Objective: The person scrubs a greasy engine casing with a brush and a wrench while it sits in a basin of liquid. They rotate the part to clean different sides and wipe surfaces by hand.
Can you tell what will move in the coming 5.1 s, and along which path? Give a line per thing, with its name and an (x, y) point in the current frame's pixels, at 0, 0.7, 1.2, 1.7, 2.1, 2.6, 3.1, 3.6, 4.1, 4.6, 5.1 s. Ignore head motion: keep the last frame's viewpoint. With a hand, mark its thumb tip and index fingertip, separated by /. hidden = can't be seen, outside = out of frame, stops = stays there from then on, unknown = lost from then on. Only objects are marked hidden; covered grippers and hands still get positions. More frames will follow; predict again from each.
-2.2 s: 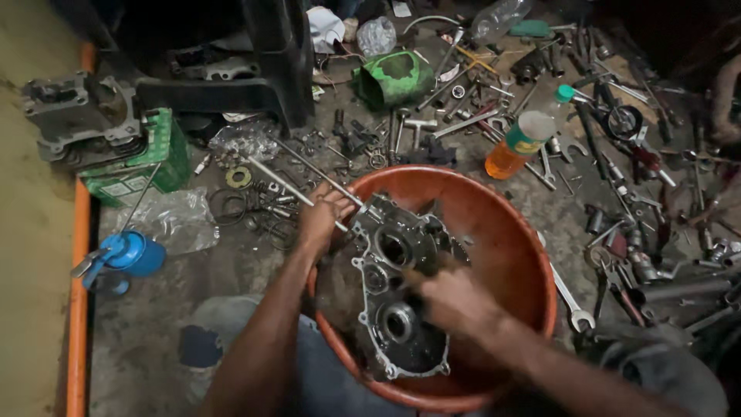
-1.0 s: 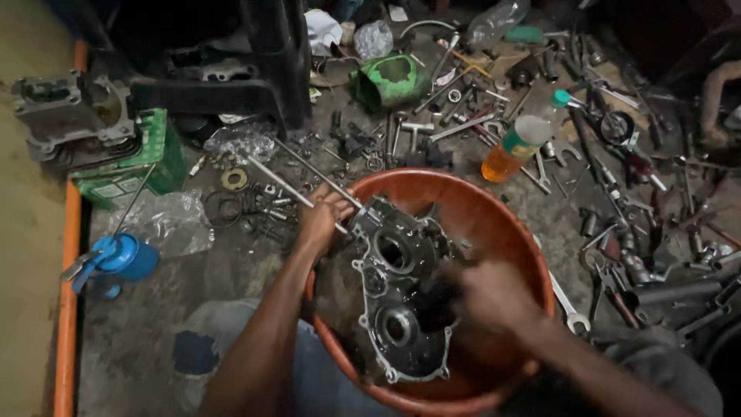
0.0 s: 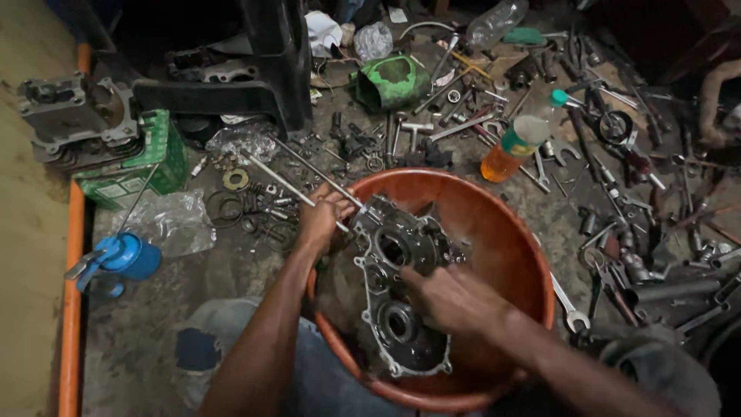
small cleaning brush: (410, 285) (433, 307) (430, 325) (429, 325) (424, 319) (461, 265) (467, 279) (470, 320) (467, 320) (472, 322) (463, 330)
right hand: (426, 309)/(404, 276) (455, 317)/(434, 290) (460, 342)/(420, 324) (457, 338)/(424, 327) (452, 345)/(432, 331) (487, 279)/(464, 268) (475, 278)/(474, 276) (472, 339)/(454, 326) (494, 333)/(484, 313) (499, 337)/(490, 314) (499, 345)/(489, 323)

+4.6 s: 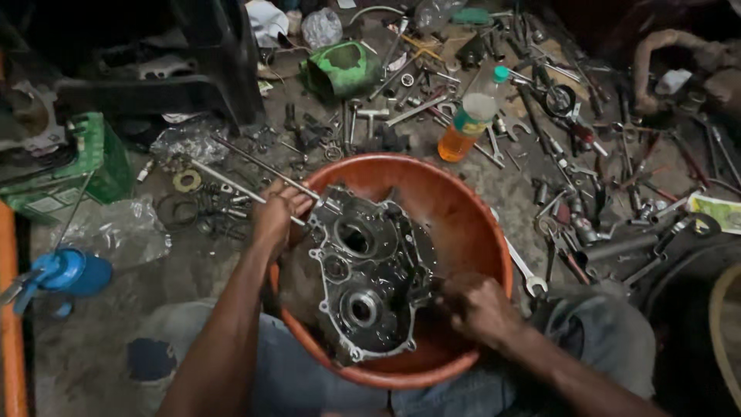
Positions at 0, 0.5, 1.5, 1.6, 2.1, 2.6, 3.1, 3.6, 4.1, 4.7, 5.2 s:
small cleaning brush: (431, 297) (423, 304) (445, 293) (428, 305) (441, 290) (427, 291) (426, 292) (444, 273) (418, 237) (425, 254) (434, 275)
right hand: (457, 307)/(447, 286) (457, 314)/(446, 295) (449, 321)/(452, 302) (451, 322)/(451, 300) (449, 295)/(452, 283) (425, 303)/(425, 297) (425, 298)/(431, 300) (462, 294)/(469, 291) (429, 249)/(429, 247) (427, 257)/(423, 236) (447, 279)/(425, 251)

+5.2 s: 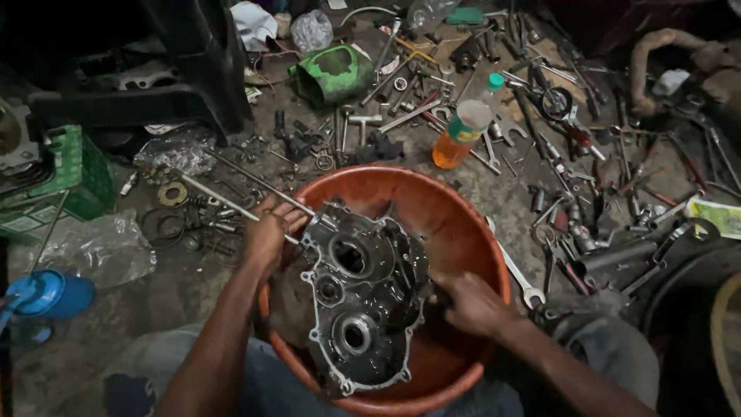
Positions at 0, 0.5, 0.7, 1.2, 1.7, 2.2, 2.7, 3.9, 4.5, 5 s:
metal engine casing with long studs: (364, 293) (364, 293) (362, 287) (358, 289) (365, 293) (363, 293) (365, 293) (366, 282) (341, 298) (347, 230)
small cleaning brush: (433, 292) (429, 275) (429, 262) (423, 247) (434, 232) (412, 242) (440, 235) (430, 224) (422, 238) (418, 248)
left hand: (287, 223)/(289, 189) (288, 220)/(294, 194) (285, 219)/(291, 193) (282, 221)/(282, 185) (286, 213)/(291, 188) (287, 216)/(292, 188) (288, 212)/(295, 185) (328, 308)/(262, 291) (311, 275)/(280, 238) (366, 148)/(347, 145)
right hand: (447, 297)/(424, 267) (440, 292)/(423, 267) (438, 280)/(421, 255) (434, 255)/(426, 223) (447, 243)/(446, 234) (431, 243)/(431, 243) (442, 246)/(451, 237) (440, 234)/(450, 227) (432, 243)/(436, 235) (423, 258)/(423, 251)

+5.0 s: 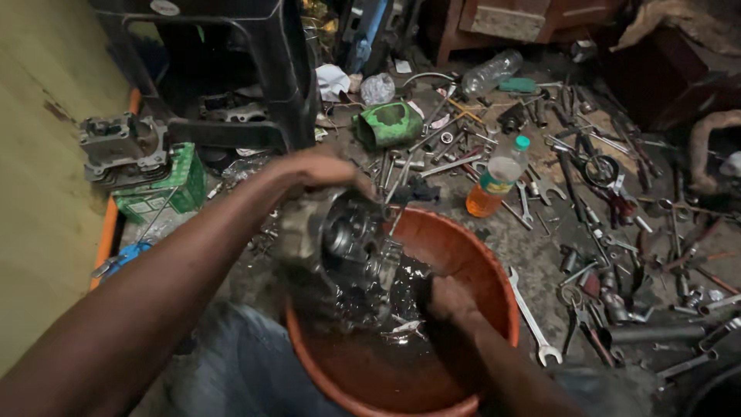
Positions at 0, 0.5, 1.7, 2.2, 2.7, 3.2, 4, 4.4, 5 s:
small cleaning brush: (425, 292) (422, 282) (373, 287) (377, 284) (410, 260) (391, 246) (389, 227) (390, 227) (423, 300)
left hand: (367, 196)/(358, 192) (375, 183)/(369, 186) (379, 182)/(372, 184) (382, 185)/(380, 184) (380, 184)/(377, 185) (381, 185)/(378, 185) (387, 189)/(381, 194) (381, 189)/(377, 194) (374, 186)/(364, 193)
right hand: (427, 301)/(430, 295) (428, 289)/(429, 282) (392, 290)/(375, 261) (391, 286)/(384, 265) (425, 278)/(403, 249) (401, 268)/(381, 250) (412, 259)/(389, 235) (408, 256)/(394, 234) (434, 272)/(437, 255)

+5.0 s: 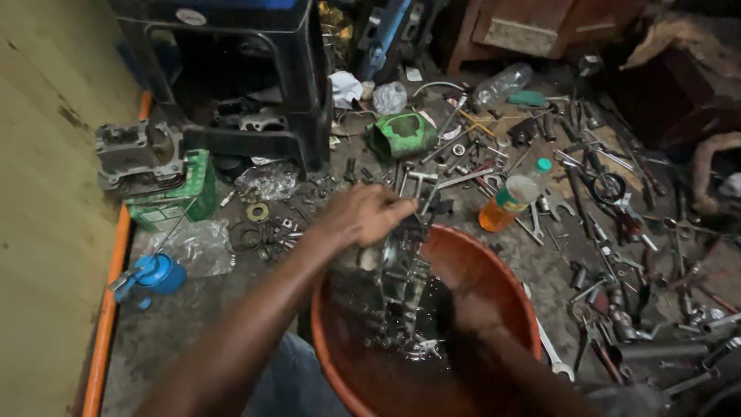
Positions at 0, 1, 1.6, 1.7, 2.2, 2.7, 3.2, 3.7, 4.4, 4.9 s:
small cleaning brush: (443, 308) (390, 280) (399, 232) (392, 225) (390, 227) (426, 222) (428, 283) (439, 299) (394, 296) (400, 297)
left hand: (416, 203)/(399, 207) (394, 181)/(378, 192) (393, 181)/(380, 191) (391, 182)/(377, 194) (388, 186)/(377, 195) (409, 193)/(395, 194) (403, 192)/(385, 195) (395, 192)/(384, 197) (402, 192)/(391, 197) (394, 187)/(382, 192)
right hand: (454, 281)/(458, 264) (393, 268)/(399, 260) (410, 246)/(405, 229) (406, 253)/(400, 233) (407, 240)/(396, 226) (428, 238)/(420, 234) (435, 295)/(429, 277) (452, 301)/(451, 287) (401, 300)/(397, 281) (396, 302)/(397, 295)

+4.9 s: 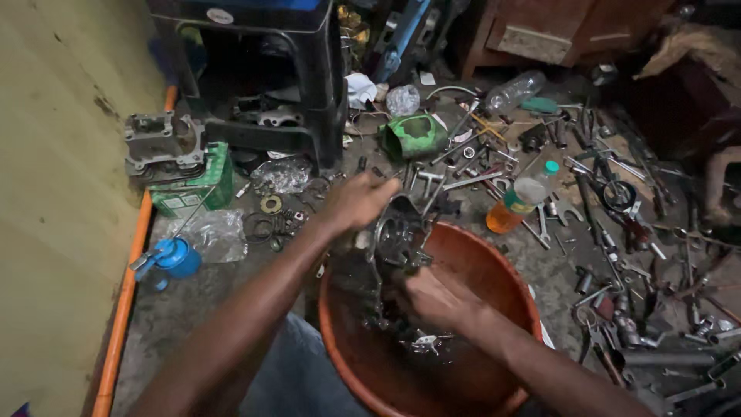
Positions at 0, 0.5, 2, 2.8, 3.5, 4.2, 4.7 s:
metal engine casing with long studs: (379, 263) (375, 268) (386, 271) (386, 269) (386, 268) (387, 269) (393, 272)
small cleaning brush: (397, 285) (398, 278) (443, 305) (424, 265) (424, 256) (425, 254) (435, 267)
left hand: (395, 179)/(385, 184) (407, 184)/(392, 195) (406, 185)/(398, 189) (413, 190)/(400, 191) (418, 191)/(406, 196) stops
right hand: (393, 290)/(395, 284) (398, 287)/(400, 280) (444, 313)/(445, 296) (429, 277)/(438, 255) (425, 252)/(435, 246) (427, 248)/(423, 255) (442, 264)/(442, 242)

